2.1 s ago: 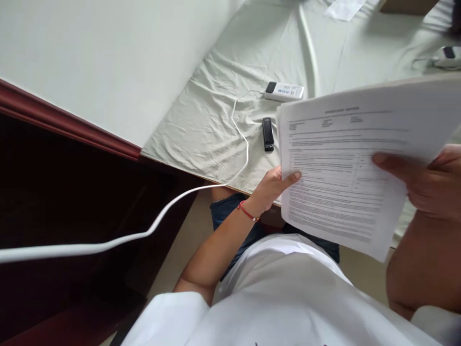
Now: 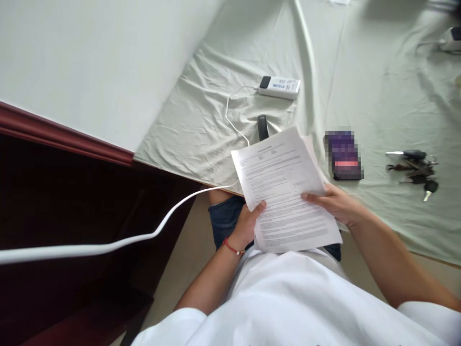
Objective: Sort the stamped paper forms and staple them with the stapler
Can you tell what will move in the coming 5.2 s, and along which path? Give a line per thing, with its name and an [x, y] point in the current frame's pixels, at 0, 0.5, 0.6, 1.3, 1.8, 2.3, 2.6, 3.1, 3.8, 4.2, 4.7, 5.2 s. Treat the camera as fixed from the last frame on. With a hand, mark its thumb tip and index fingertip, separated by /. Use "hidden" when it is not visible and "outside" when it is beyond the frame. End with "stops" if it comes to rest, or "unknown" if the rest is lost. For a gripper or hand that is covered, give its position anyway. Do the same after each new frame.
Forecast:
stack of printed paper forms: [287, 192] [283, 197] [281, 194] [285, 197] [287, 201] [285, 202] [287, 202] [286, 205] [287, 199] [285, 204] [286, 204] [291, 207]
left hand: [267, 202]/[270, 195] [256, 195]/[264, 199] [256, 195]/[264, 200] [256, 197]/[264, 198] [256, 196]/[262, 198] [256, 197]/[262, 193] [258, 198]/[264, 193] [259, 204]/[265, 203] [258, 200]/[264, 200] [252, 199]/[257, 207] [255, 199]/[256, 207] [260, 198]/[260, 208]
right hand: [303, 196]/[298, 198] [305, 191]/[298, 191] [304, 193]/[300, 191] [298, 144]/[291, 147] [305, 151]/[298, 154] [301, 152]/[295, 154] [296, 149]/[291, 152] [288, 154]/[283, 157] [278, 147]/[275, 154] [272, 152]/[276, 163] [274, 151]/[273, 159] [272, 152]/[272, 159]

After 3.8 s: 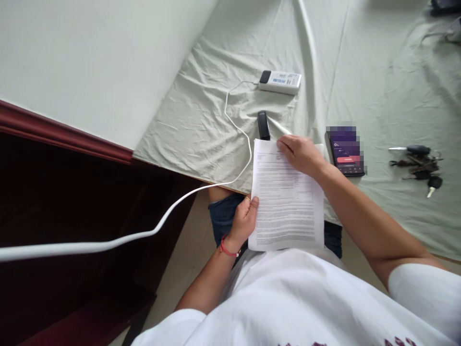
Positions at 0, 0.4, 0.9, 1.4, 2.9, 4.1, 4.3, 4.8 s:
stack of printed paper forms: [287, 196] [285, 201] [286, 201] [291, 204] [294, 203] [295, 190] [295, 187] [295, 184]
left hand: [258, 197]/[264, 197] [252, 196]/[257, 204] [255, 196]/[256, 204] [260, 195]/[260, 205] [276, 186]/[276, 186] [267, 179]/[268, 189] [266, 184]/[267, 193] [265, 186]/[265, 198]
right hand: [278, 143]/[275, 151] [271, 148]/[276, 159] [274, 147]/[273, 156] [272, 148]/[272, 155] [260, 150]/[258, 156] [274, 138]/[276, 146] [274, 135]/[275, 144] [268, 131]/[260, 124]

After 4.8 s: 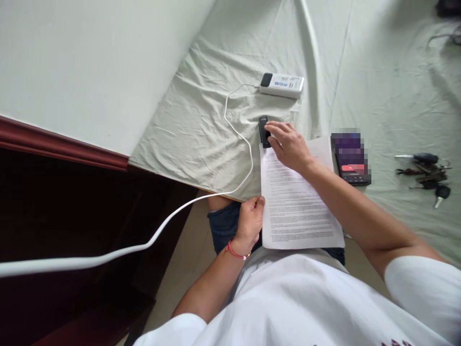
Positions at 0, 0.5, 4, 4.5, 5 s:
stack of printed paper forms: [299, 195] [299, 196] [289, 203] [289, 202] [287, 199]
left hand: [268, 196]/[267, 208] [268, 195]/[268, 206] [269, 235]/[272, 227] [274, 233]/[277, 231] [246, 222]/[252, 223]
right hand: [272, 139]/[263, 131] [281, 154]/[261, 144] [339, 286]/[322, 263] [343, 267]/[344, 282] [323, 239]/[325, 238]

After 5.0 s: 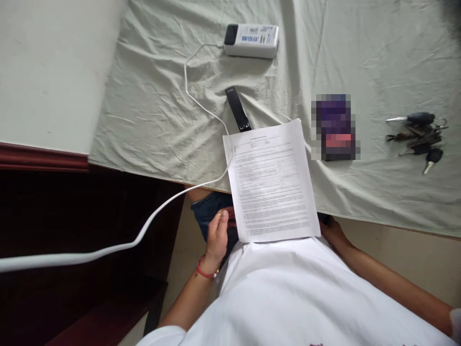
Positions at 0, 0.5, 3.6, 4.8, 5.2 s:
stack of printed paper forms: [271, 183] [271, 183] [271, 183] [273, 191] [267, 195]
left hand: [227, 212]/[236, 211] [226, 245]/[237, 237] [226, 234]/[237, 229] [257, 218]/[257, 209] [255, 224]/[254, 216]

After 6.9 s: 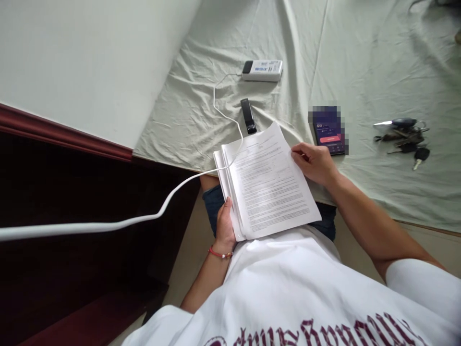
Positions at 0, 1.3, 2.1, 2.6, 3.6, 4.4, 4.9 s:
stack of printed paper forms: [268, 184] [269, 181] [266, 179] [266, 178] [271, 173] [273, 179] [277, 170]
left hand: [233, 197]/[238, 196] [240, 198]/[240, 197] [238, 200]/[229, 198] [237, 197]/[232, 201] [238, 199]/[231, 204] [237, 198]/[238, 201] [238, 199]/[224, 192]
right hand: [293, 153]/[290, 155] [288, 156]/[293, 155] [290, 154]/[304, 160] [289, 153]/[297, 159] [299, 147]/[304, 153] [289, 159]/[296, 160] [303, 145]/[308, 151]

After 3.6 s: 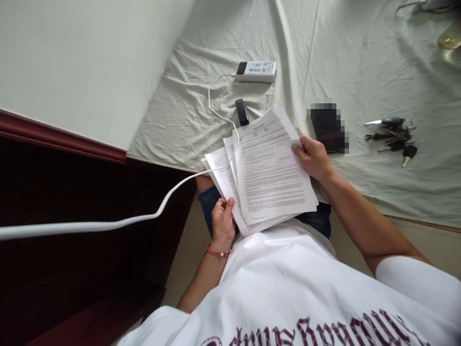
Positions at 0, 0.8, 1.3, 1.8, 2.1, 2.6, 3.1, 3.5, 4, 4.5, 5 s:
left hand: [234, 199]/[227, 205] [233, 198]/[234, 201] [234, 199]/[219, 193] [238, 199]/[233, 197] [232, 196]/[237, 195] [240, 199]/[240, 195] [238, 198]/[239, 197] [235, 197]/[238, 196] [240, 199]/[240, 196] [239, 199]/[240, 197] [239, 198]/[244, 197]
right hand: [292, 146]/[298, 152] [283, 158]/[291, 159] [297, 145]/[302, 150] [290, 147]/[292, 151] [289, 150]/[290, 154] [292, 149]/[296, 152] [299, 144]/[303, 146] [294, 148]/[298, 149] [287, 152]/[294, 155] [297, 139]/[300, 143] [291, 147]/[295, 151]

